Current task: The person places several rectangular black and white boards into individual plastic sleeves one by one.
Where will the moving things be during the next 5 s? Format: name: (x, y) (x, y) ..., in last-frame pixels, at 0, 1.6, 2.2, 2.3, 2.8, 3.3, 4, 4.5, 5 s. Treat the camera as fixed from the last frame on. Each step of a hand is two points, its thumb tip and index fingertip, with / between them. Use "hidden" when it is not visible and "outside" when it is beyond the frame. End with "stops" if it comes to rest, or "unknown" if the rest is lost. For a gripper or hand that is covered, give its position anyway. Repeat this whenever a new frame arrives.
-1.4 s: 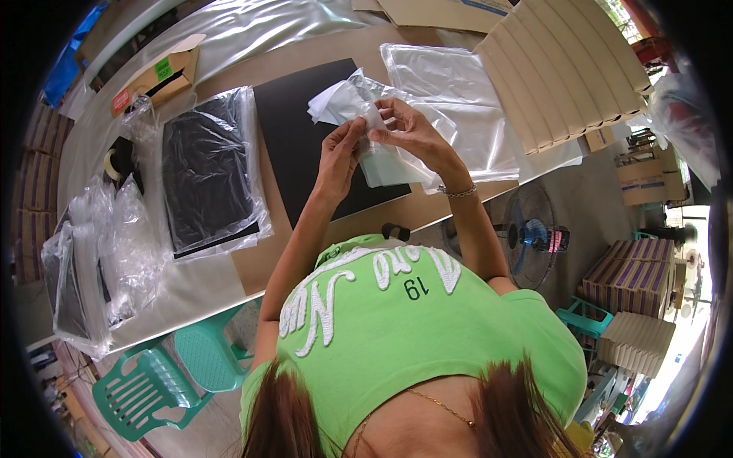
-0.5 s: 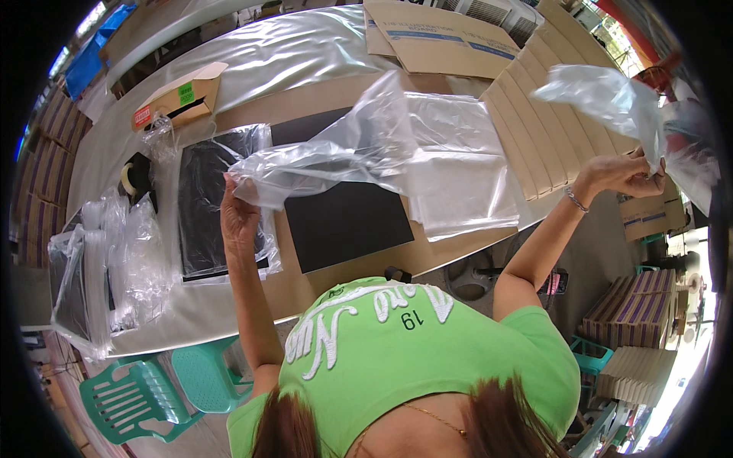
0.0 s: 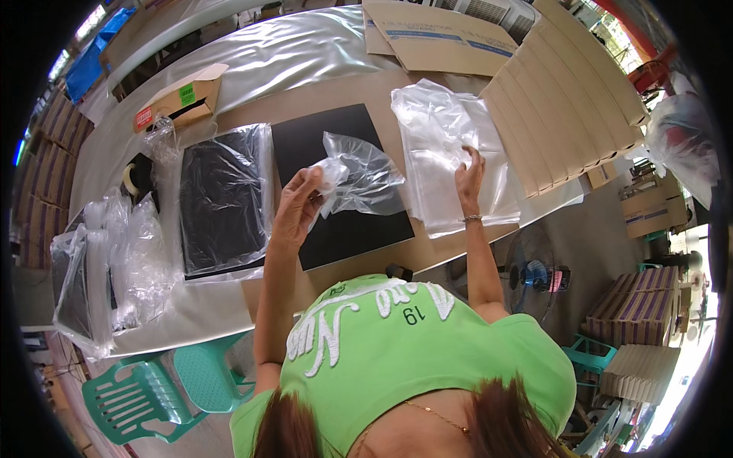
black and white rectangular board: (338, 183) (338, 183) (338, 183) (338, 183) (338, 183) (338, 183) (327, 189) (331, 190) (342, 284)
clear plastic sleeve: (355, 177) (382, 218) (369, 198) (396, 207) (330, 180) (353, 249) (362, 266) (340, 223) (331, 288)
left hand: (314, 170)/(316, 175) (289, 216)/(310, 195) (268, 178)/(311, 176) (287, 220)/(324, 220) (212, 211)/(238, 192) (292, 264)/(290, 254) (296, 303)/(299, 256) (215, 244)/(219, 217) (194, 313)/(174, 265)
right hand: (461, 161)/(463, 148) (450, 160)/(437, 157) (448, 192)/(415, 187) (470, 175)/(436, 168) (458, 154)/(422, 153) (419, 230)/(418, 203) (428, 247)/(413, 218) (488, 183)/(479, 156) (551, 195)/(551, 161)

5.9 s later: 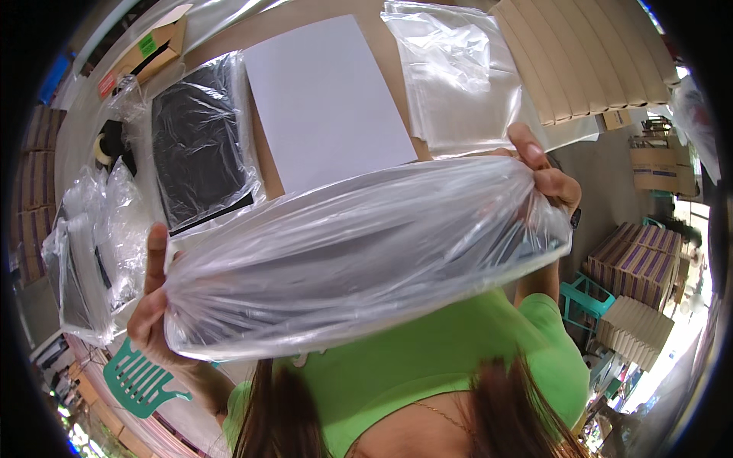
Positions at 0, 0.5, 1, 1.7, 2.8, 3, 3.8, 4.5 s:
black and white rectangular board: (366, 261) (360, 291) (378, 292) (381, 286) (199, 149) (192, 156) (195, 149) (195, 149)
clear plastic sleeve: (366, 261) (360, 297) (379, 295) (382, 289) (200, 146) (193, 153) (197, 145) (197, 145)
crumpled bunch of clear plastic sleeves: (452, 52) (452, 52) (452, 52) (452, 52) (452, 52) (452, 52) (439, 37) (390, 103)
left hand: (153, 304)/(154, 229) (268, 249)/(266, 209) (278, 220)/(273, 203) (299, 242)/(302, 218) (237, 155)/(209, 134) (262, 171)/(243, 139) (301, 129)/(293, 96) (342, 99)/(355, 100)
right hand: (546, 183)/(537, 152) (443, 197)/(427, 171) (415, 186)/(417, 176) (403, 198)/(395, 190) (394, 149)/(389, 146) (394, 150)/(389, 148) (435, 40)/(436, 29) (406, 127)/(394, 110)

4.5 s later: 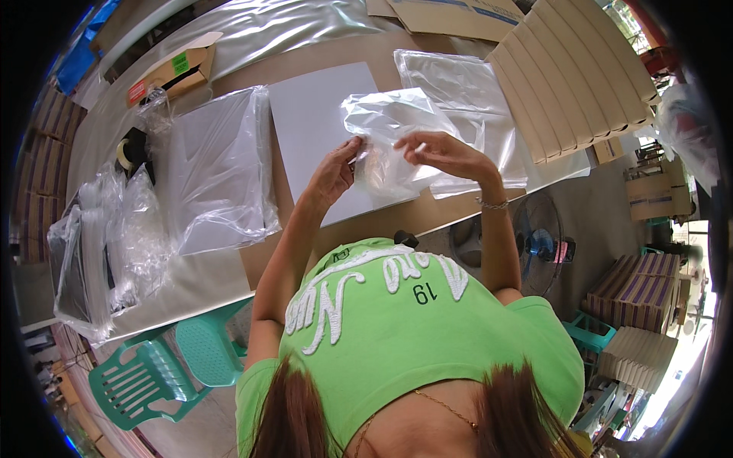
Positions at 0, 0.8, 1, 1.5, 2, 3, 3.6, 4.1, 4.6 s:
clear plastic sleeve: hidden hidden hidden (338, 144) (322, 137) (416, 142) (407, 162) (389, 137) (382, 140)
crumpled bunch of clear plastic sleeves: (401, 132) (403, 161) (407, 173) (448, 143) (490, 108) (489, 118) stops
left hand: (357, 137)/(368, 140) (359, 155)/(368, 156) (376, 161)/(384, 162) (266, 142)/(275, 141) (232, 116)/(243, 110) (398, 165)/(389, 143) (370, 141)/(364, 142) (363, 121)/(365, 126) (370, 136)/(368, 141)
right hand: (411, 163)/(401, 148) (417, 145)/(415, 148) (407, 163)/(405, 160) (491, 132)/(487, 130) (528, 72)/(540, 71) (439, 97)/(430, 80) (399, 144)/(420, 81) (397, 89)/(400, 106) (388, 131)/(369, 107)

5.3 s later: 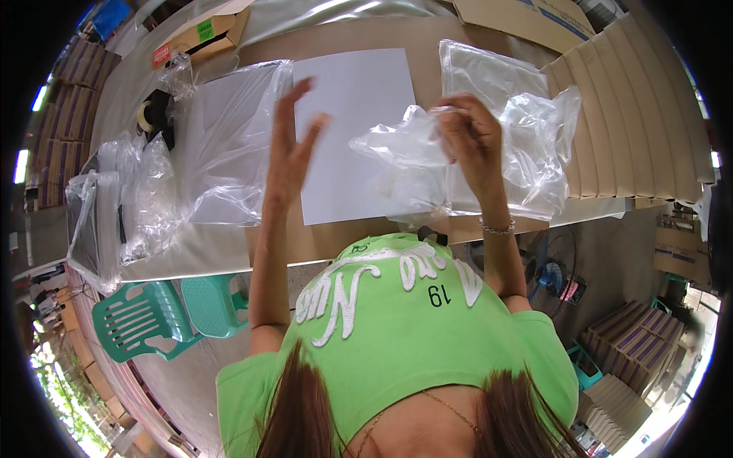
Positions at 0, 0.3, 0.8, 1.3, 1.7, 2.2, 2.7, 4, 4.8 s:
black and white rectangular board: (359, 133) (359, 133) (359, 133) (359, 133) (359, 133) (359, 133) (356, 138) (376, 284) (403, 285)
clear plastic sleeve: (407, 155) (383, 168) (379, 171) (412, 191) (384, 201) (364, 230) (370, 233) (369, 296) (398, 289)
left hand: (328, 110)/(315, 97) (327, 120)/(347, 110) (269, 158)/(304, 147) (308, 198)/(339, 197) (286, 223)/(295, 198) (298, 238)/(301, 231) (304, 255)/(305, 214) (200, 310)/(200, 272) (263, 286)/(271, 222)
right hand: (443, 114)/(436, 111) (430, 171)/(422, 176) (476, 152)/(445, 138) (528, 158)/(487, 141) (515, 200)/(459, 178) (432, 223)/(432, 209) (436, 226)/(430, 190) (564, 227)/(568, 211) (560, 246)/(553, 210)

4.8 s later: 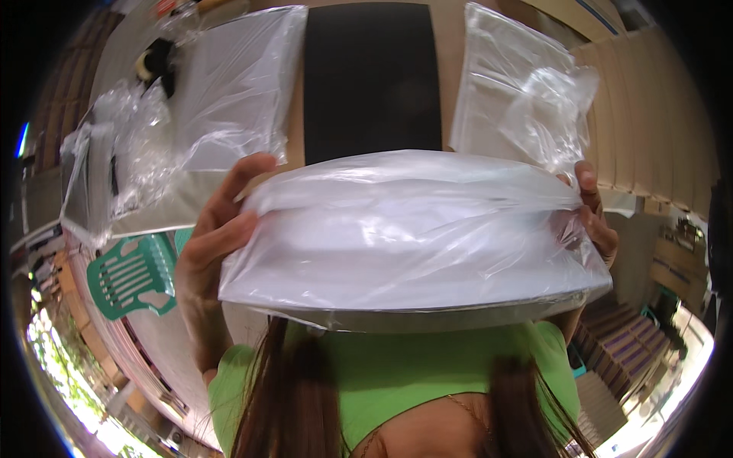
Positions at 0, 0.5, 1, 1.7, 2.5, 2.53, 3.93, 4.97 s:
black and white rectangular board: (412, 240) (383, 257) (369, 254) (412, 246) (400, 270) (400, 271) (346, 65) (241, 92)
clear plastic sleeve: (412, 240) (406, 248) (395, 240) (423, 241) (393, 272) (393, 273) (347, 62) (245, 86)
left hand: (252, 226)/(270, 155) (326, 208)/(342, 172) (335, 211)/(350, 169) (339, 188)/(342, 176) (310, 180)/(314, 175) (310, 182)/(313, 177) (289, 148)/(286, 137) (273, 91)/(259, 69)
right hand: (588, 222)/(583, 182) (530, 212)/(520, 175) (516, 211)/(507, 182) (483, 182)/(476, 166) (471, 179)/(468, 159) (470, 180)/(467, 160) (439, 156)/(438, 144) (481, 147)/(477, 140)

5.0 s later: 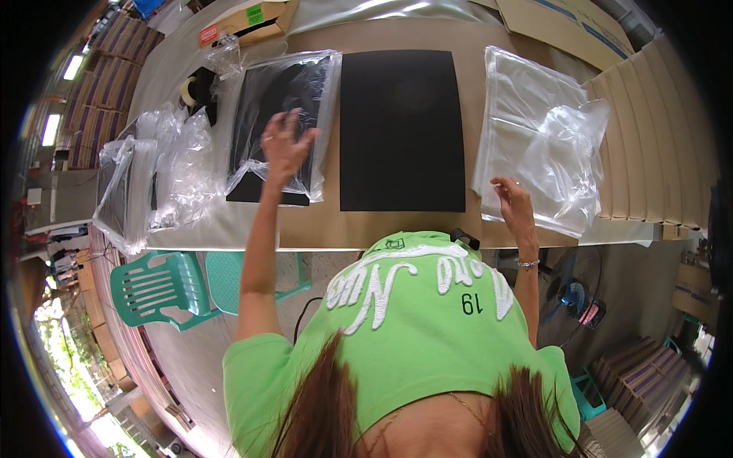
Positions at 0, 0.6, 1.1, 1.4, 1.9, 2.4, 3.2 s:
clear plastic sleeve: hidden hidden hidden hidden hidden (448, 115) (408, 138)
crumpled bunch of clear plastic sleeves: (567, 149) (567, 149) (573, 147) (561, 140) (516, 164) (513, 139) (599, 110)
left hand: (308, 134)/(295, 112) (310, 132)/(314, 105) (337, 105)/(330, 84) (440, 122)/(440, 102) (481, 130)/(481, 133) (386, 92)/(400, 98) (304, 110)/(306, 112)
right hand: (501, 189)/(496, 183) (527, 165)/(526, 160) (533, 151)/(546, 149) (534, 135)/(534, 139) (517, 120)/(517, 127) (536, 112)/(538, 113) (597, 101)/(607, 95)

